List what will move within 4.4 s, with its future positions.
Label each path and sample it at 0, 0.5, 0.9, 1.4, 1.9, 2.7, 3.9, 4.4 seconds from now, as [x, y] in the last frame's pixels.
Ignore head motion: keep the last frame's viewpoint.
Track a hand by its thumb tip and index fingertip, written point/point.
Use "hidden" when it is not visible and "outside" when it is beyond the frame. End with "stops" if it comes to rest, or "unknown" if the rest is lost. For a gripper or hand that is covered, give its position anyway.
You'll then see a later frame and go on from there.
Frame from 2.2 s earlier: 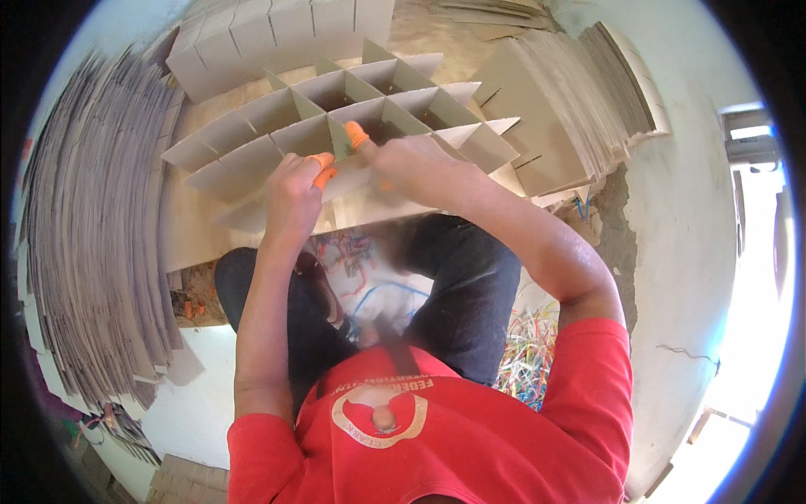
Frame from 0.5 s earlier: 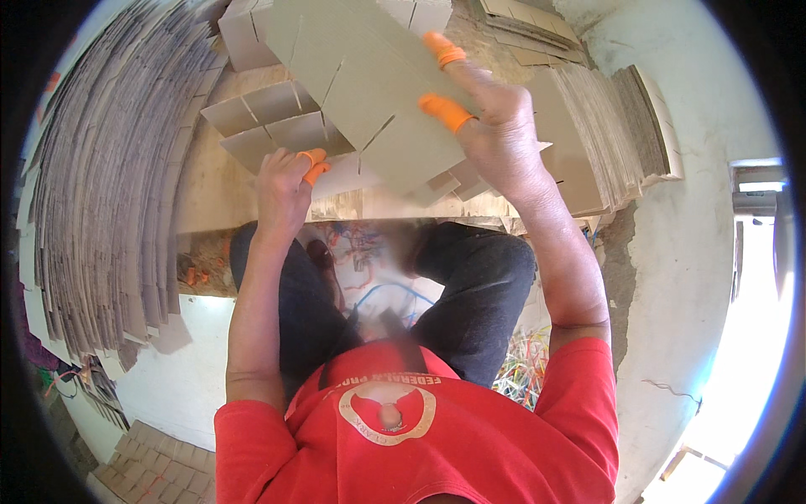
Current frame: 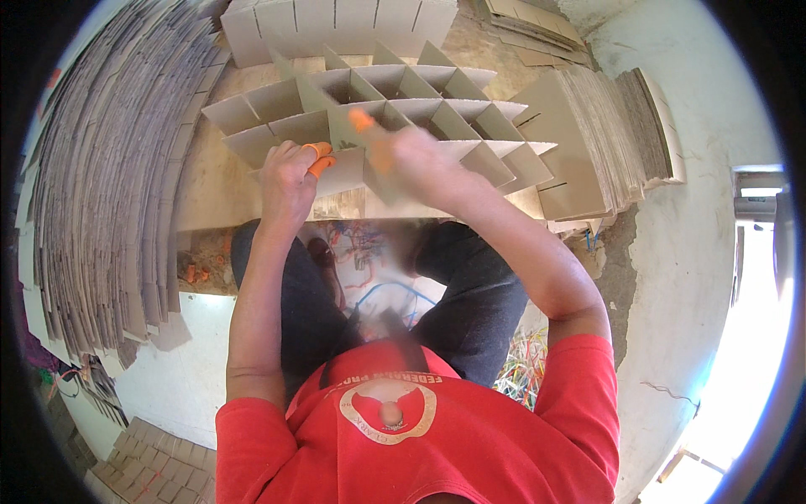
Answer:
cardboard divider grid: [371, 123] [395, 125] [395, 125] [395, 125] [278, 140] [390, 124] [372, 118] hidden
short slotted cardboard sheet: [338, 123] [345, 139] [345, 139] [345, 139] hidden hidden hidden hidden
short slotted cardboard sheet: [557, 145] [557, 145] [573, 140] [642, 111] [311, 101] [271, 119] hidden hidden
left hand: [328, 162]/[325, 152] [308, 174]/[299, 142] [291, 178]/[279, 150] [277, 173]/[265, 150] [282, 171]/[280, 161] [287, 165]/[285, 154] [303, 94]/[311, 76] unknown
right hand: [384, 160]/[360, 121] [573, 162]/[587, 143] [598, 166]/[602, 168] [640, 122]/[648, 119] [380, 92]/[383, 54] [319, 126]/[310, 114] [450, 145]/[439, 121] [485, 151]/[482, 125]

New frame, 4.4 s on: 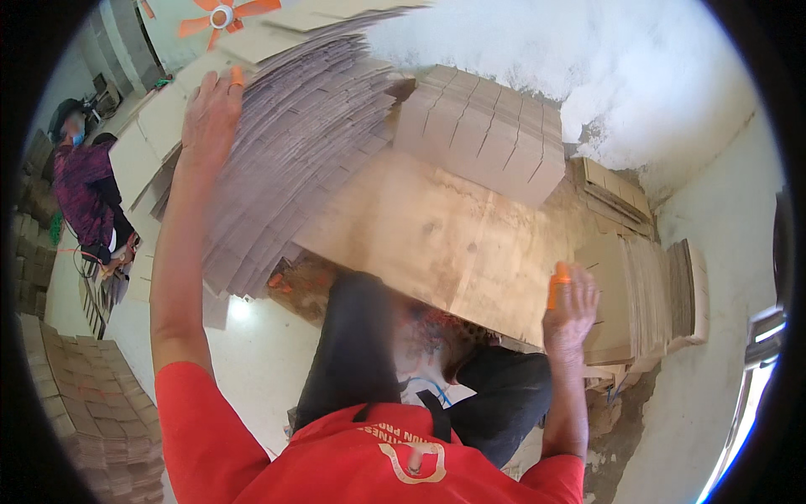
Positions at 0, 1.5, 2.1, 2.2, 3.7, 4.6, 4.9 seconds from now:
tall stack of flattened cardboard dividers: [271, 151] [259, 188] [250, 195] [252, 190] [259, 210] [258, 203] [262, 201]
left hand: [236, 100]/[240, 78] [219, 278]/[218, 269] [230, 294]/[230, 285] [231, 293]/[230, 285] [172, 248]/[139, 191] [215, 62]/[209, 49] [195, 90]/[192, 101]
right hand: [560, 283]/[564, 264] [328, 253]/[333, 248] [303, 263]/[299, 266] [302, 261]/[297, 264] [321, 241]/[302, 239] [322, 249]/[299, 250] [325, 253]/[300, 253]

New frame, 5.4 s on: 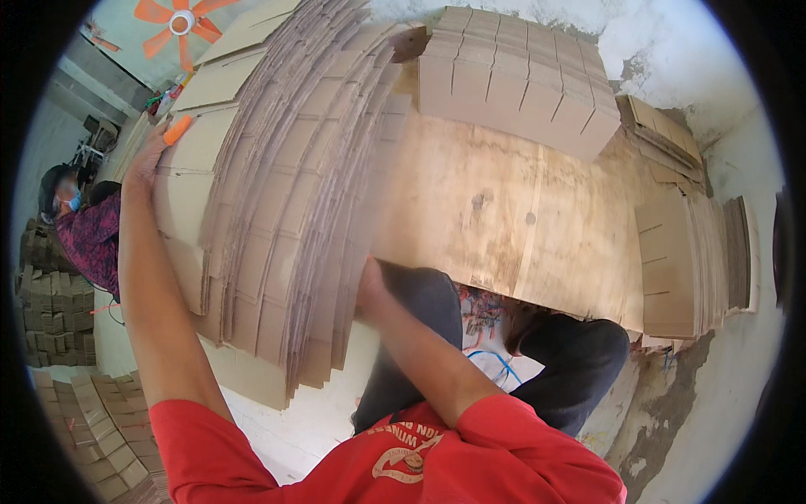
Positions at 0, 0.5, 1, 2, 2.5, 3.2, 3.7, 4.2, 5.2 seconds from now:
tall stack of flattened cardboard dividers: [277, 208] [274, 214] [284, 217] [289, 229] [299, 209] [606, 153] [677, 445] outside [674, 372]
left hand: [177, 125]/[181, 121] [173, 170]/[182, 158] [179, 184]/[182, 172] [145, 242]/[155, 221] [144, 233]/[147, 210] [680, 81]/outside unknown
right hand: [358, 247]/[335, 246] [356, 244]/[331, 243] [354, 252]/[333, 251] [368, 247]/[346, 244] [355, 247]/[333, 245] [622, 307]/[609, 283] [632, 473]/[641, 456] [568, 482]/[571, 473] [590, 445]/[585, 440]

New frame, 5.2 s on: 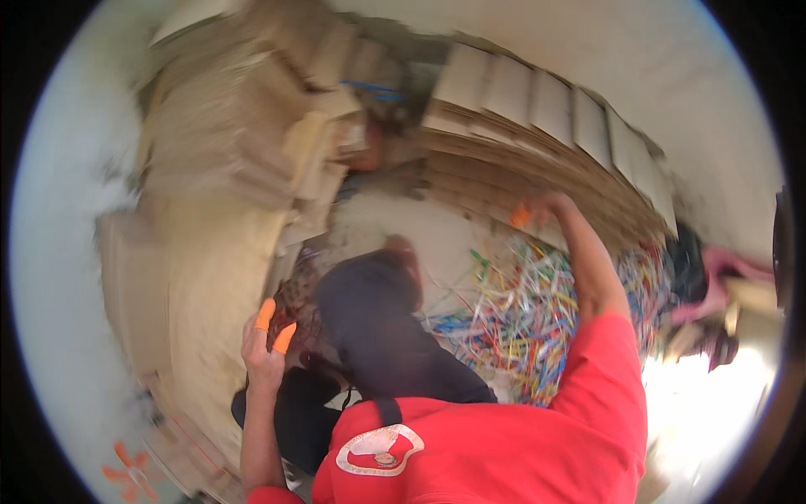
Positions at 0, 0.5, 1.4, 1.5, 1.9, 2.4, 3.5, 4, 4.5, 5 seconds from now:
large stack of long slotted cardboard sheets: [132, 290] [132, 290] [132, 290] [132, 290] [132, 290] [132, 290] [140, 280] [142, 280] [146, 280] [151, 291]
left hand: [293, 329]/[272, 305] [274, 421]/[253, 414] [192, 372]/[166, 374] [175, 353]/[146, 355] [144, 314]/[116, 306] [151, 317]/[125, 301] [156, 320]/[127, 304] [156, 319]/[127, 305] [156, 323]/[127, 305] [155, 332]/[131, 312]
right hand: [517, 212]/[513, 212] [438, 177]/[435, 179] [198, 291]/[189, 276] [204, 307]/[189, 296] [211, 319]/[202, 306] [202, 326]/[200, 312] [116, 201]/[116, 200] [122, 204]/[119, 194] [125, 199]/[124, 197] [126, 220]/[131, 216]

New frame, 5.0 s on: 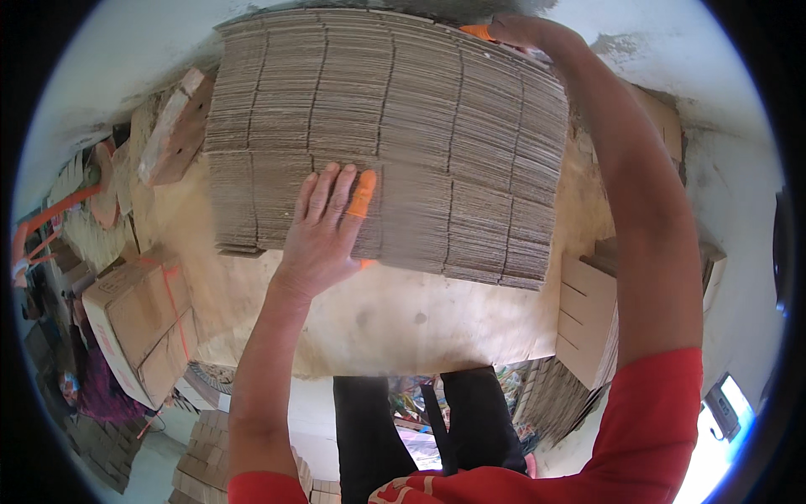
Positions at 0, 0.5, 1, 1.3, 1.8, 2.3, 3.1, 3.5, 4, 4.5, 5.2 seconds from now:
large stack of long slotted cardboard sheets: [384, 145] [379, 152] [390, 225] [383, 224] [388, 211] [387, 226] [389, 225] [399, 198] [387, 188] [401, 196] [401, 196]
brick: [175, 126] [175, 126] [175, 126] [175, 126] [175, 126] [189, 112] [393, 74] hidden hidden hidden hidden
thin bundle of long slotted cardboard sheets: hidden hidden hidden hidden hidden hidden [357, 325] [357, 325] [357, 325] [395, 333] [405, 332]
left hand: [353, 237]/[368, 179] [352, 245]/[367, 190] [402, 325]/[392, 285] [407, 322]/[395, 289] [202, 226]/[155, 198] [176, 138]/[168, 116] [335, 82]/[356, 44] [327, 75]/[336, 37] [372, 430]/[362, 411] [320, 362]/[323, 362] [261, 313]/[262, 311]
right hand: [493, 39]/[493, 38] [400, 27]/[420, 20] [406, 123]/[418, 112] [393, 118]/[412, 110] [397, 111]/[424, 117] [378, 124]/[416, 126] [360, 134]/[389, 119] [373, 105]/[379, 91] [367, 65]/[379, 46] [576, 295]/[592, 285] [495, 327]/[495, 328]

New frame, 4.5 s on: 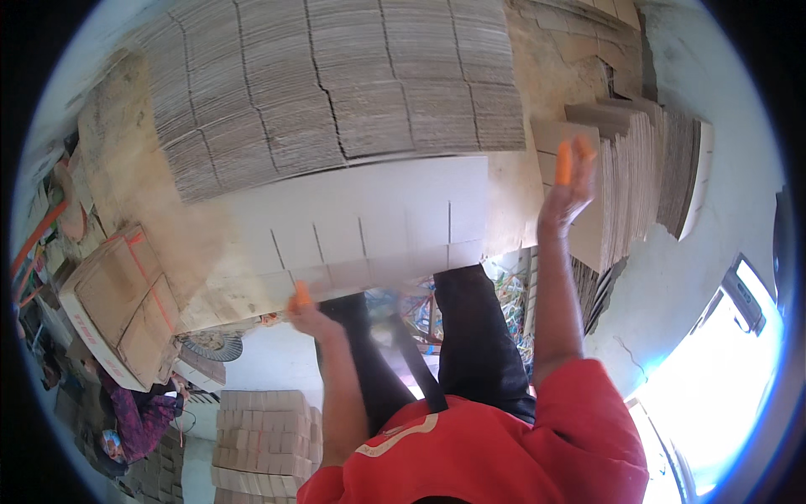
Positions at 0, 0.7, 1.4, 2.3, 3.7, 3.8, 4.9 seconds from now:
thin bundle of long slotted cardboard sheets: [359, 227] [368, 223] [433, 310] [401, 259] [367, 62] [364, 57] [403, 138]
left hand: [298, 290]/[301, 291] [229, 254]/[232, 253] [243, 327]/[242, 304] [246, 272]/[229, 240] [117, 173]/[112, 142] [116, 166]/[111, 136] [359, 219]/[350, 207]
right hand: [554, 151]/[569, 140] [476, 216]/[477, 221] [553, 241]/[528, 227] [523, 238]/[519, 203] [569, 86]/[558, 69] [566, 81]/[554, 65] [600, 213]/[613, 210]

